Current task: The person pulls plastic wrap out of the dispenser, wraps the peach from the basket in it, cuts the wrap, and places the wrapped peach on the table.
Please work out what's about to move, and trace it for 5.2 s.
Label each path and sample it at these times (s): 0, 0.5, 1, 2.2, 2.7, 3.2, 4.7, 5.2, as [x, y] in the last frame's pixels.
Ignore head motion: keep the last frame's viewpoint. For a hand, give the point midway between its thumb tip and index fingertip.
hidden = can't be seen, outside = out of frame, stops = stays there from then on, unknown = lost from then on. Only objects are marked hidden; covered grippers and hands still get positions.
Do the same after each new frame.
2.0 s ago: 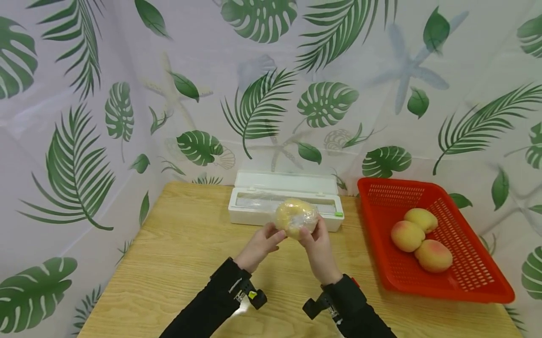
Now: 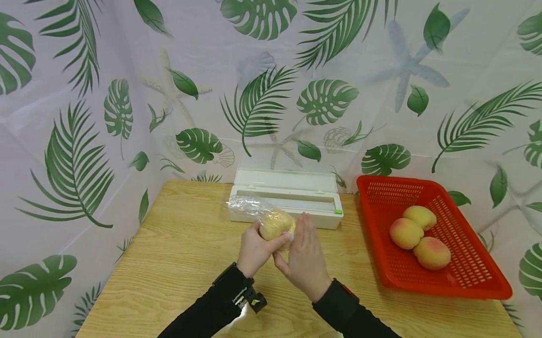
yellow-pink peach: [277, 226] [276, 226] [281, 227] [286, 222] [285, 221] [285, 219] [265, 224] [260, 225]
sheet of clear plastic wrap: [266, 217] [265, 217] [276, 218] [289, 210] [294, 211] [297, 209] [284, 223] [285, 220]
left hand: [290, 224] [288, 225] [293, 222] [286, 216] [276, 206] [285, 209] [273, 216] [268, 216]
right hand: [295, 228] [290, 232] [301, 217] [306, 224] [306, 222] [304, 218] [319, 223] [336, 212]

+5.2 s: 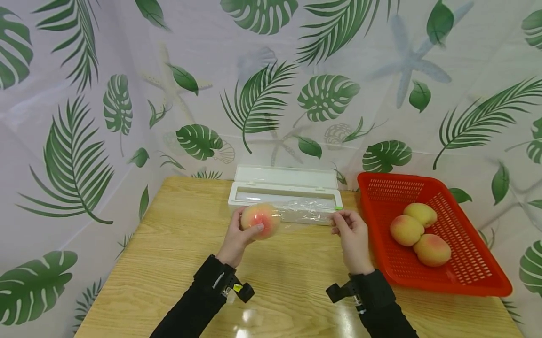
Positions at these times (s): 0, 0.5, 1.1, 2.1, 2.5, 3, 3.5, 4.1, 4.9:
yellow-pink peach: [260, 221] [262, 223] [263, 226] [279, 234] [280, 234] [280, 238] [272, 229] [279, 232] [285, 241]
sheet of clear plastic wrap: [285, 216] [285, 221] [285, 224] [283, 234] [284, 234] [283, 238] [274, 229] [279, 232] [285, 241]
left hand: [268, 212] [271, 214] [272, 217] [282, 224] [283, 225] [283, 227] [281, 220] [288, 227] [291, 236]
right hand: [336, 208] [320, 210] [327, 213] [307, 218] [297, 223] [297, 222] [295, 220] [290, 216] [287, 231]

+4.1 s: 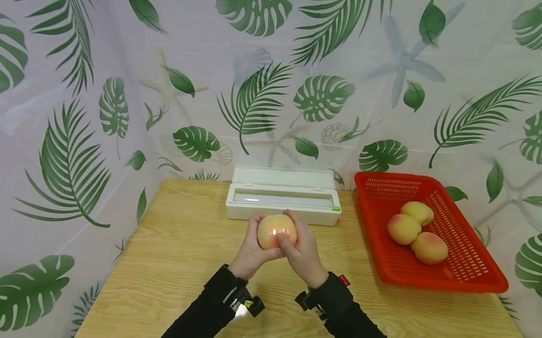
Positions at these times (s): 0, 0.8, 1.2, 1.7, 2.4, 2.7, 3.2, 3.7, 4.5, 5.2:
yellow-pink peach: [277, 233] [283, 241] [276, 234] [273, 224] [276, 234] [282, 234] [277, 236] [276, 247] [279, 232] [278, 252]
sheet of clear plastic wrap: [277, 233] [283, 241] [276, 234] [273, 224] [276, 234] [282, 234] [277, 236] [276, 247] [279, 232] [278, 252]
left hand: [286, 227] [289, 236] [283, 223] [280, 217] [286, 231] [288, 229] [282, 215] [283, 219] [279, 211] [287, 221]
right hand: [287, 217] [285, 232] [303, 209] [289, 215] [284, 226] [287, 225] [290, 220] [289, 238] [302, 212] [289, 241]

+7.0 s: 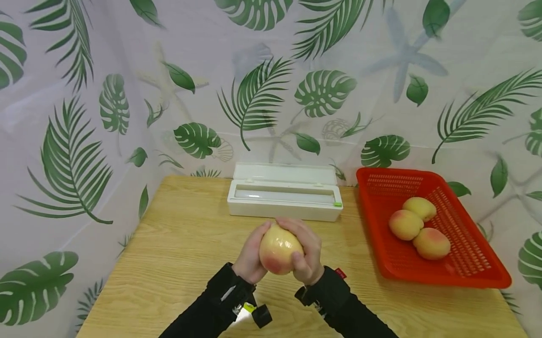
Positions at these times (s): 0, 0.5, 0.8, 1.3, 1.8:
yellow-pink peach: [280, 249] [286, 231] [283, 229] [284, 238] [284, 248]
sheet of clear plastic wrap: [280, 249] [286, 231] [283, 229] [284, 238] [284, 248]
left hand: [284, 218] [284, 222] [278, 218] [279, 227] [282, 237]
right hand: [294, 231] [304, 209] [298, 221] [298, 232] [299, 241]

